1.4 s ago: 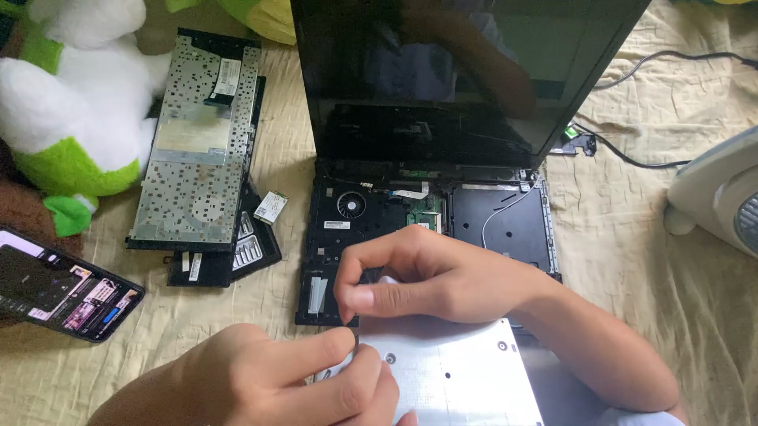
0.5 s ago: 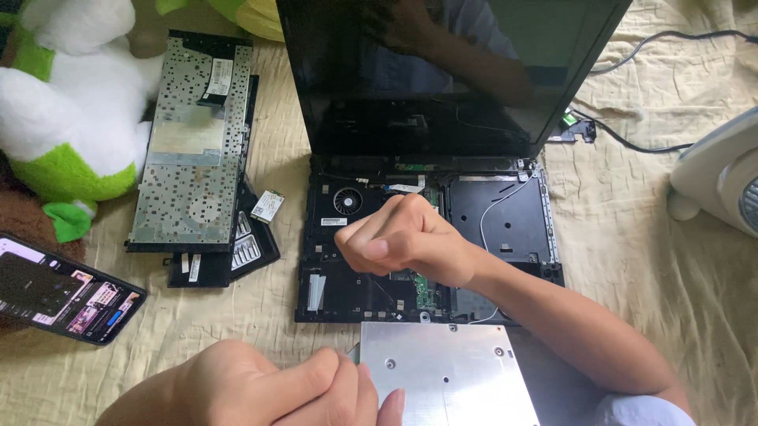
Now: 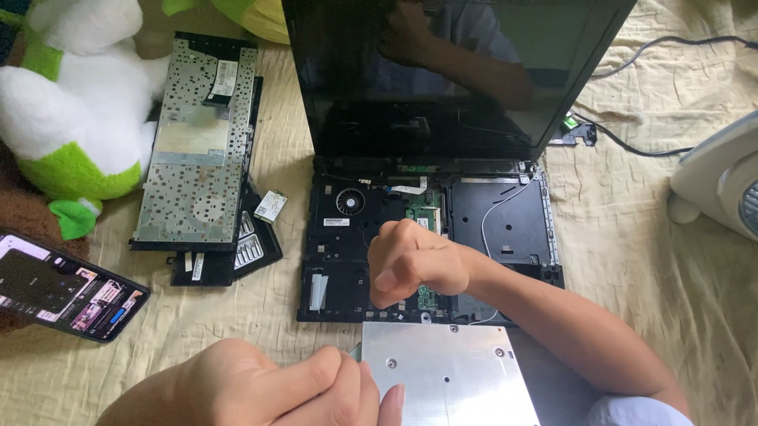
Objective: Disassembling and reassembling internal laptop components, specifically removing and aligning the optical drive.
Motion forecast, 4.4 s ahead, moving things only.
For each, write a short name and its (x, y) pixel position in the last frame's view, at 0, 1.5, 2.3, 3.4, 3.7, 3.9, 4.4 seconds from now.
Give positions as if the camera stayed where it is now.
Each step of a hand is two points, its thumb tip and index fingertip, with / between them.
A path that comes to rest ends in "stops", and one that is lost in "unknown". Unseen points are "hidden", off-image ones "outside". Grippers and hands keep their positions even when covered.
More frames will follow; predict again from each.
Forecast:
silver optical drive with extended tray: (445, 391) (425, 312) (404, 192) (392, 239) (413, 249) (426, 252) (418, 247)
slim silver precision screwdriver: hidden hidden hidden (562, 290) (525, 280) (468, 269) (432, 238)
left hand: (375, 372)/(385, 380) (344, 215)/(362, 223) (307, 171)/(307, 205) (344, 249)/(343, 275) (361, 247)/(362, 274) (382, 251)/(378, 277) (412, 247)/(376, 252)
right hand: (393, 286)/(425, 268) (419, 158)/(450, 201) (519, 78)/(506, 153) (553, 274)/(535, 282) (504, 335)/(520, 282) (462, 288)/(485, 281) (443, 240)/(454, 229)

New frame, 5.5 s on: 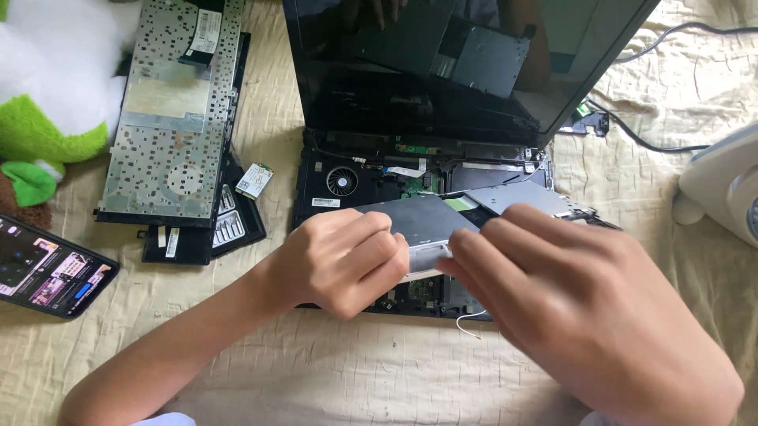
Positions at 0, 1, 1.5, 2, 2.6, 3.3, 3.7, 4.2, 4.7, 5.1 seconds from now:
silver optical drive with extended tray: (444, 222) (459, 235) (458, 236) (450, 232) (444, 231) (442, 219) (448, 216) stops
slim silver precision screwdriver: (448, 250) (465, 275) (464, 278) hidden hidden (444, 250) (444, 245) (527, 255) (466, 247) (471, 256)
left hand: (406, 236)/(394, 253) (395, 248)/(395, 276) (395, 254)/(394, 280) (395, 250)/(393, 273) (393, 244)/(389, 267) (392, 241)/(386, 253) (390, 235)/(384, 245) (383, 245)/(375, 254) stops
right hand: (456, 276)/(471, 254) (489, 298)/(495, 273) (481, 294)/(479, 252) (486, 300)/(443, 239) (477, 291)/(448, 241) (468, 256)/(463, 239) (458, 254)/(470, 258) (524, 261)/(503, 246) (498, 278)/(482, 256) (472, 270)/(484, 257)

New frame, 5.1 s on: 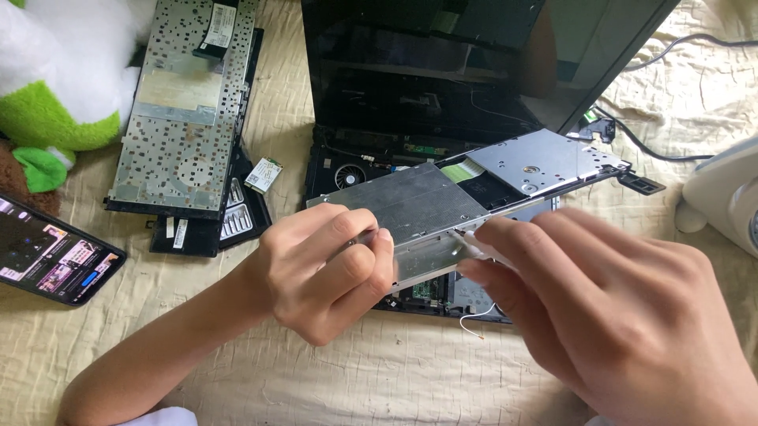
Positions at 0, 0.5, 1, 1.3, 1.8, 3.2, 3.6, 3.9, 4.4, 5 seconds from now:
silver optical drive with extended tray: (459, 205) (460, 206) (460, 206) (460, 207) (458, 210) (461, 212) (463, 216) (466, 233) (463, 252) (460, 256)
slim silver precision screwdriver: (480, 246) (463, 238) (468, 245) (477, 242) (452, 236) (508, 241) (510, 242) (503, 256) hidden hidden
left hand: (391, 235)/(387, 250) (389, 232)/(389, 250) (386, 234)/(386, 251) (389, 236)/(388, 251) (382, 236)/(384, 253) (383, 245)/(385, 259) (391, 241)/(391, 261) (409, 258)/(403, 269) (423, 261)/(414, 271) (460, 317)/(429, 390)
right hand: (480, 261)/(492, 248) (504, 264)/(476, 232) (494, 261)/(486, 234) (496, 252)/(491, 223) (497, 268)/(472, 233) (542, 260)/(521, 239) (516, 258)/(510, 234) (536, 265)/(510, 242) (512, 275)/(497, 244) (490, 282)/(507, 259)

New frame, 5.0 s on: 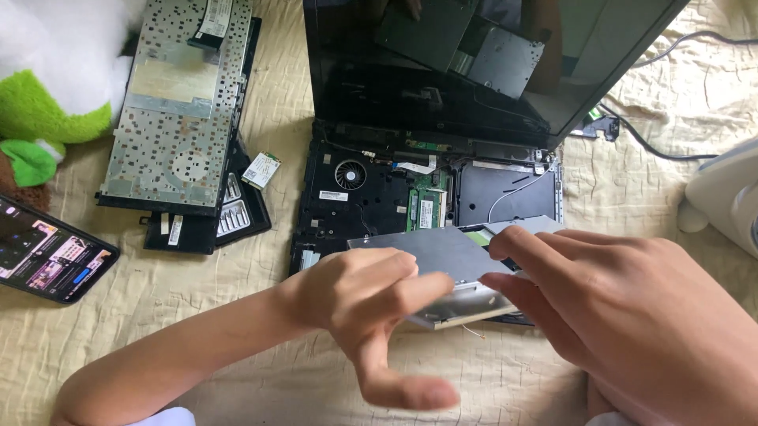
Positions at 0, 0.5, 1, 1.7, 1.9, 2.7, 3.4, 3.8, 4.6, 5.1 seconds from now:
silver optical drive with extended tray: (468, 260) (466, 262) (466, 260) (457, 253) (458, 252) (456, 246) (452, 247) stops
slim silver precision screwdriver: hidden (513, 273) (452, 294) hidden hidden hidden hidden (382, 280) stops
left hand: (465, 320)/(438, 401) (466, 336)/(436, 416) (442, 369)/(447, 320) (440, 404)/(441, 277) (433, 393)/(440, 274) (425, 377)/(432, 268) (434, 300)/(419, 353) (380, 311)/(426, 245) (407, 328)/(428, 246) (407, 318)/(424, 245)
right hand: (498, 286)/(515, 263) (523, 285)/(521, 270) (466, 323)/(479, 304) (451, 346)/(424, 311) (444, 330)/(421, 306) (446, 328)/(410, 301) (433, 341)/(402, 297) (432, 314)/(402, 272) (421, 329)/(389, 288) (393, 306)/(374, 277)

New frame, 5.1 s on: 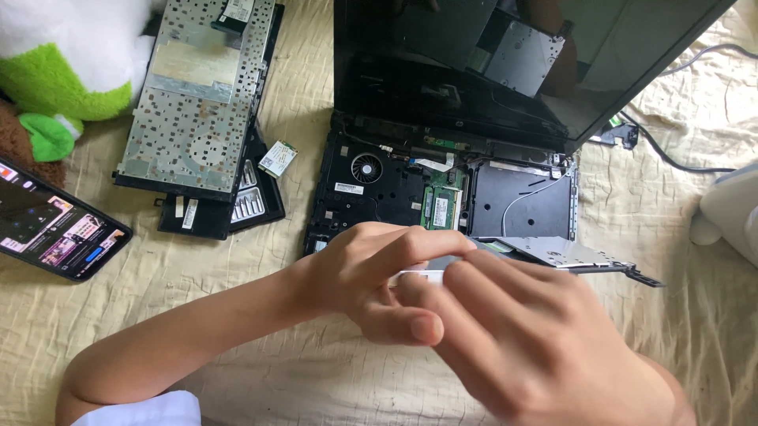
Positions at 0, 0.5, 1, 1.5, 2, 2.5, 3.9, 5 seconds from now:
silver optical drive with extended tray: (486, 248) (491, 245) (493, 246) (494, 246) (492, 245) (501, 247) (475, 202) (471, 201)
slim silver precision screwdriver: (415, 285) (422, 286) (440, 295) (441, 293) (425, 289) hidden (622, 185) (561, 211)
left hand: (440, 323)/(458, 248) (436, 321)/(461, 242) (442, 322)/(459, 249) (438, 320)/(461, 242) (435, 316)/(458, 241) (408, 272)/(441, 227) (427, 181)/(431, 142) (458, 262)/(480, 217)
right hand: (424, 309)/(409, 279) (438, 325)/(403, 278) (438, 325)/(408, 279) (436, 320)/(413, 281) (430, 324)/(420, 307) (433, 304)/(406, 274) (593, 179)/(607, 182) (543, 200)/(551, 205)

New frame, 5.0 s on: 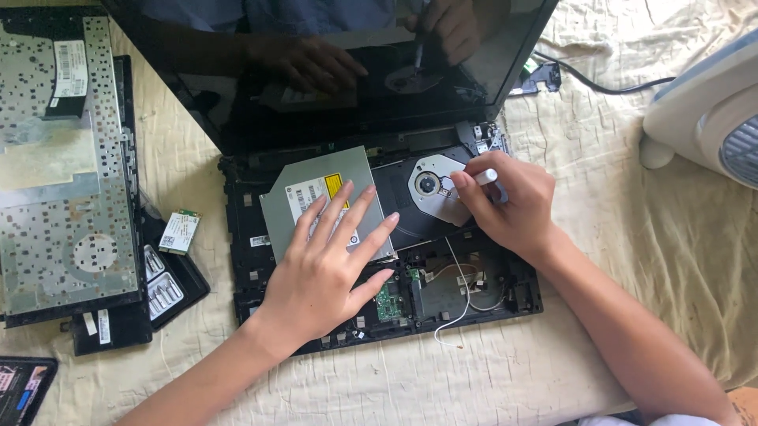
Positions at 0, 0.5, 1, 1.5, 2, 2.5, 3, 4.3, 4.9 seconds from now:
right hand: (455, 174)/(465, 178) (456, 176)/(466, 181) (464, 170)/(472, 173) (457, 174)/(466, 178) (455, 174)/(466, 181) (458, 173)/(467, 180) (458, 171)/(467, 178) (460, 170)/(468, 174) (467, 164)/(473, 168)

